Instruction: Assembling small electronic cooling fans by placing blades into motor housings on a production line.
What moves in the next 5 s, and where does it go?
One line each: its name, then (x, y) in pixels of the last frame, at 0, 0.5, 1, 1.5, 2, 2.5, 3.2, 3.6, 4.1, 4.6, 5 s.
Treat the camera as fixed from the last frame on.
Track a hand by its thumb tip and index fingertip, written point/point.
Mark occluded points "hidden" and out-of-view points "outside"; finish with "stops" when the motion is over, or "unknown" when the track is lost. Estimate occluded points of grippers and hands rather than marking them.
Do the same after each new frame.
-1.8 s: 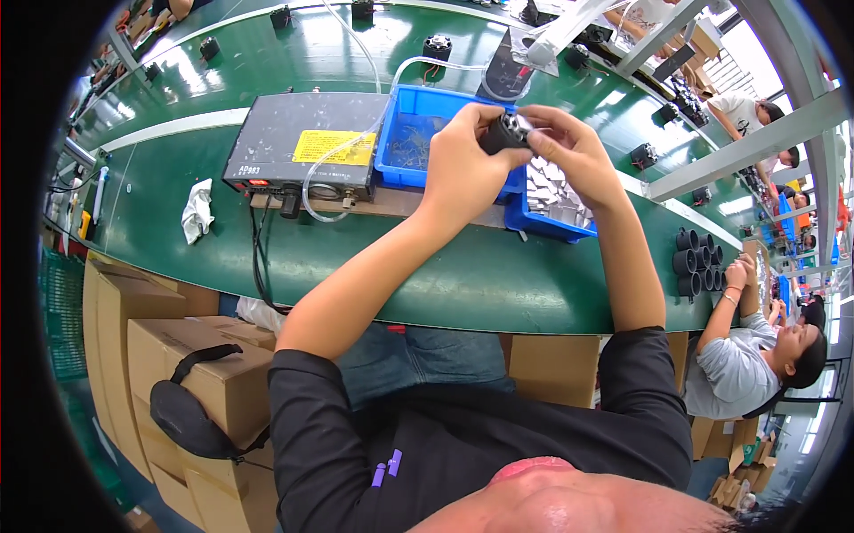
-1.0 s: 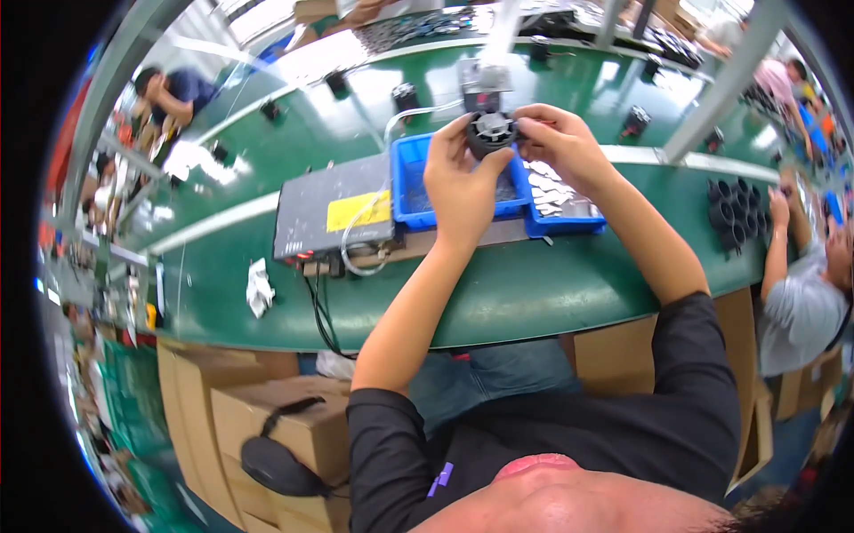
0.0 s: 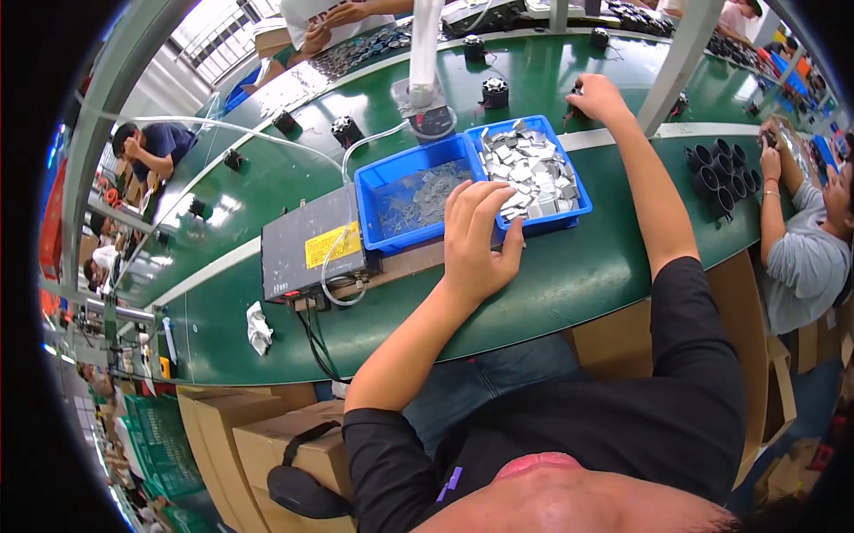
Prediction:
black round fan motor housing: (579, 99) (463, 194) (416, 179) (394, 154) (368, 166) (425, 182) (450, 191) (465, 198) (461, 205) (471, 219) (430, 195)
small silver metal piece: hidden hidden hidden hidden hidden hidden hidden (497, 124) (477, 161) (494, 199) hidden
left hand: (516, 223)/(511, 193) (494, 208)/(466, 161) (458, 182)/(422, 150) (442, 160)/(401, 130) (421, 166)/(378, 137) (468, 197)/(416, 163) (485, 209)/(439, 190) (492, 217)/(453, 187) (492, 221)/(456, 188) (495, 233)/(470, 192) (484, 208)/(435, 195)
right hand: (577, 99)/(587, 95) (522, 199)/(491, 174) (479, 176)/(456, 145) (470, 163)/(445, 117) (470, 166)/(441, 132) (522, 175)/(518, 169) (537, 173)/(531, 168) (502, 138)/(499, 124) (486, 172)/(479, 159) (501, 202)/(491, 192) (493, 181)/(476, 156)

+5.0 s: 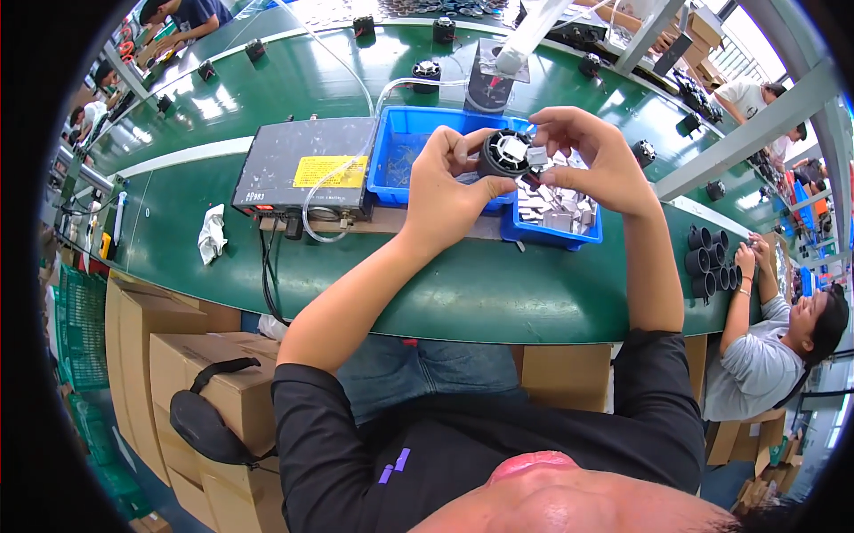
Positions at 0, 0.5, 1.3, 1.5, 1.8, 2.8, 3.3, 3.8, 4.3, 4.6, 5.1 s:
black round fan motor housing: (506, 155) (499, 158) (500, 163) (499, 162) (498, 162) (486, 106) (621, 93) (611, 94) (593, 97) (574, 99) (574, 99)
black round fan motor housing: (642, 153) (642, 153) (642, 153) (642, 153) (642, 153) (642, 153) (642, 153) (642, 153) (556, 122) (491, 157) (480, 109)
left hand: (511, 196)/(471, 161) (508, 184)/(467, 182) (501, 185)/(490, 175) (503, 188)/(500, 147) (504, 187)/(501, 144) (499, 132)/(453, 119) (556, 255)/(560, 251) (555, 264)/(565, 262) (533, 212)/(534, 174) (507, 195)/(497, 136) (493, 145)/(475, 96)
right hand: (536, 174)/(531, 143) (529, 171)/(526, 150) (528, 168)/(516, 154) (529, 168)/(517, 154) (525, 170)/(516, 155) (529, 122)/(511, 107) (633, 111)/(627, 104) (587, 109)/(594, 104) (580, 145)/(577, 109) (517, 189)/(504, 155) (519, 136)/(513, 112)

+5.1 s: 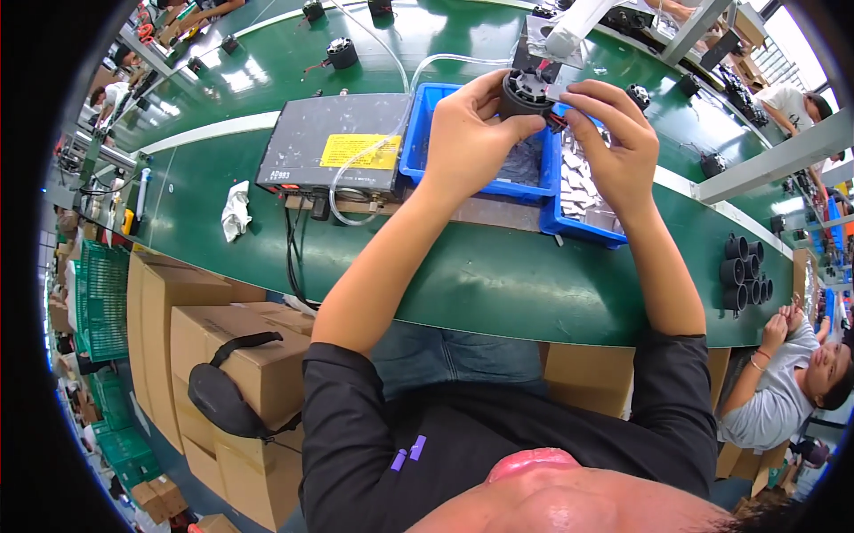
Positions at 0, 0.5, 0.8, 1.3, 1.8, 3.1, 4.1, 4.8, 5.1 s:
black round fan motor housing: (526, 97) (524, 85) (505, 76) (547, 147) (570, 157) (565, 164) (530, 110) (536, 102) (639, 72)
left hand: (534, 134)/(517, 79) (537, 124)/(511, 63) (521, 113)/(491, 53) (544, 186)/(525, 122) (549, 196)/(542, 131) (549, 199)/(552, 139) (535, 137)/(510, 94) (543, 136)/(513, 90) (573, 212)/(577, 196)
right hand: (563, 126)/(559, 100) (569, 128)/(563, 89) (555, 134)/(544, 91) (597, 179)/(592, 170) (612, 180)/(605, 175) (576, 167)/(567, 130) (564, 134)/(553, 117) (570, 123)/(558, 114) (661, 90)/(650, 83)

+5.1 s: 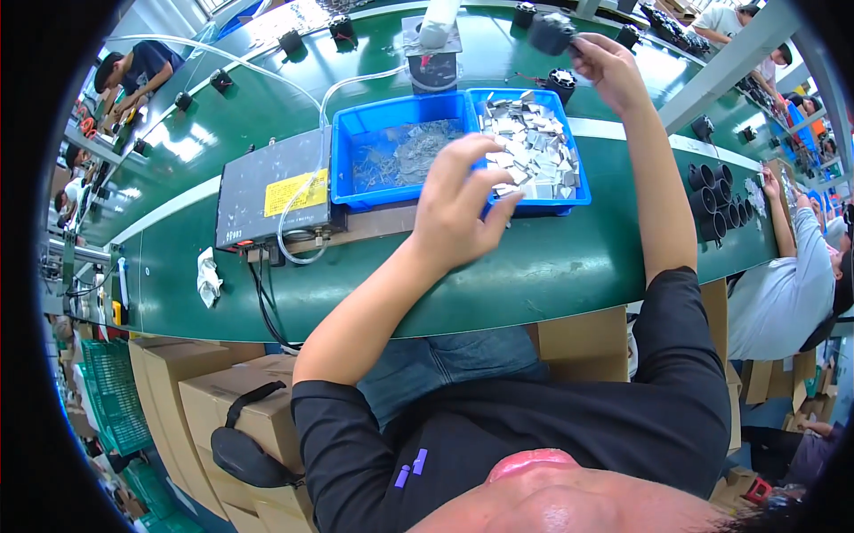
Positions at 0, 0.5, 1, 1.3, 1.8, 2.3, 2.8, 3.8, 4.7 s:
black round fan motor housing: (551, 33) (349, 23) stops
black round fan motor housing: (560, 85) (560, 85) (533, 60) (448, 155) (409, 125) (406, 88) (381, 89) (469, 144) (478, 148)
small silver metal piece: hidden hidden hidden hidden hidden hidden hidden (521, 118) (493, 140)
left hand: (511, 191)/(507, 174) (524, 208)/(528, 200) (508, 175)/(497, 147) (503, 173)/(488, 125) (463, 141)/(441, 92) (452, 111)/(422, 65) (429, 108)/(389, 65) (490, 181)/(468, 126) (486, 181)/(476, 124)
right hand: (577, 44)/(565, 41) (562, 61)/(581, 59) (571, 69)/(569, 36) (535, 164)/(502, 123) (486, 134)/(473, 111) (493, 115)/(493, 84) (489, 133)/(483, 91) (532, 134)/(536, 125) (522, 157)/(495, 122)

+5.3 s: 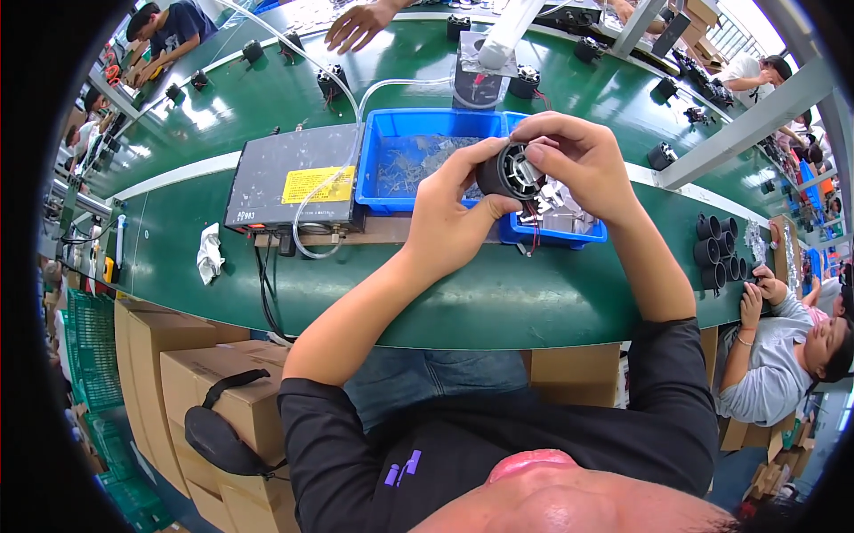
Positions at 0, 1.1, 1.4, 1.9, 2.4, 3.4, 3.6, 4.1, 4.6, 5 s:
black round fan motor housing: (511, 172) (487, 154) (487, 158) (474, 110) (486, 119) (543, 101) stops
black round fan motor housing: (662, 156) (662, 156) (662, 156) (662, 156) (662, 156) (662, 156) (662, 156) (584, 151) (526, 178) (488, 144)
left hand: (509, 208)/(503, 147) (481, 179)/(485, 152) (478, 177)/(482, 147) (483, 135)/(454, 88) (492, 147)/(464, 94) (517, 207)/(526, 165) (516, 207)/(528, 168) (516, 206)/(523, 164) (515, 201)/(501, 146) (488, 174)/(461, 121)
right hand: (527, 158)/(517, 135) (514, 174)/(516, 150) (513, 175)/(511, 157) (503, 165)/(504, 104) (517, 148)/(506, 127) (562, 119)/(562, 122) (593, 119)/(596, 100) (576, 178)/(571, 138) (526, 204)/(510, 169) (511, 149)/(502, 128)

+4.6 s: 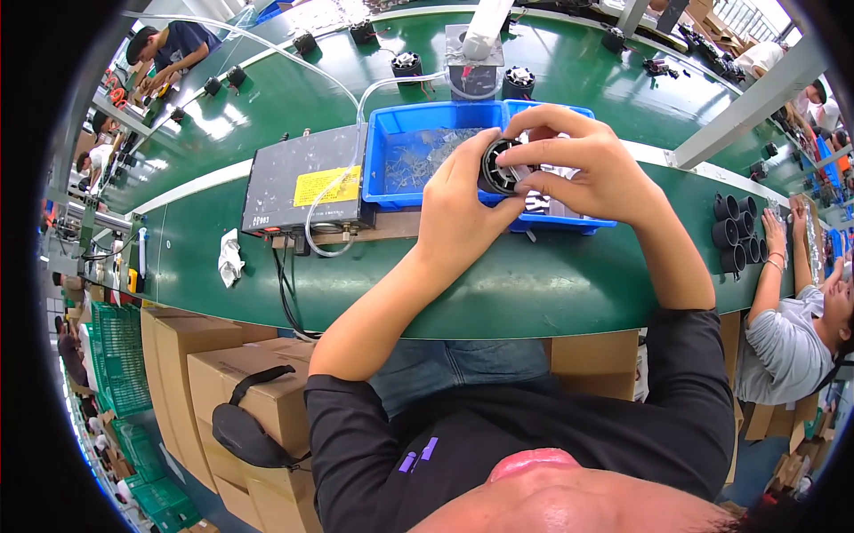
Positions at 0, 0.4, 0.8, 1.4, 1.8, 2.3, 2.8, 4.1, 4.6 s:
black round fan motor housing: (503, 165) (472, 134) (457, 98) (454, 91) (425, 95) (412, 103) (499, 152) (489, 149) (489, 152)
left hand: (519, 188)/(498, 134) (491, 162)/(460, 112) (486, 123)/(451, 78) (484, 118)/(446, 73) (461, 119)/(424, 79) (460, 129)/(415, 84) (506, 185)/(493, 127) (496, 180)/(477, 127) (495, 178)/(475, 138)
right hand: (529, 190)/(509, 156) (512, 136)/(501, 115) (511, 134)/(498, 87) (517, 147)/(498, 76) (498, 146)/(473, 84) (520, 138)/(509, 102) (562, 173)/(566, 172) (518, 167)/(514, 126) (509, 160)/(510, 140)

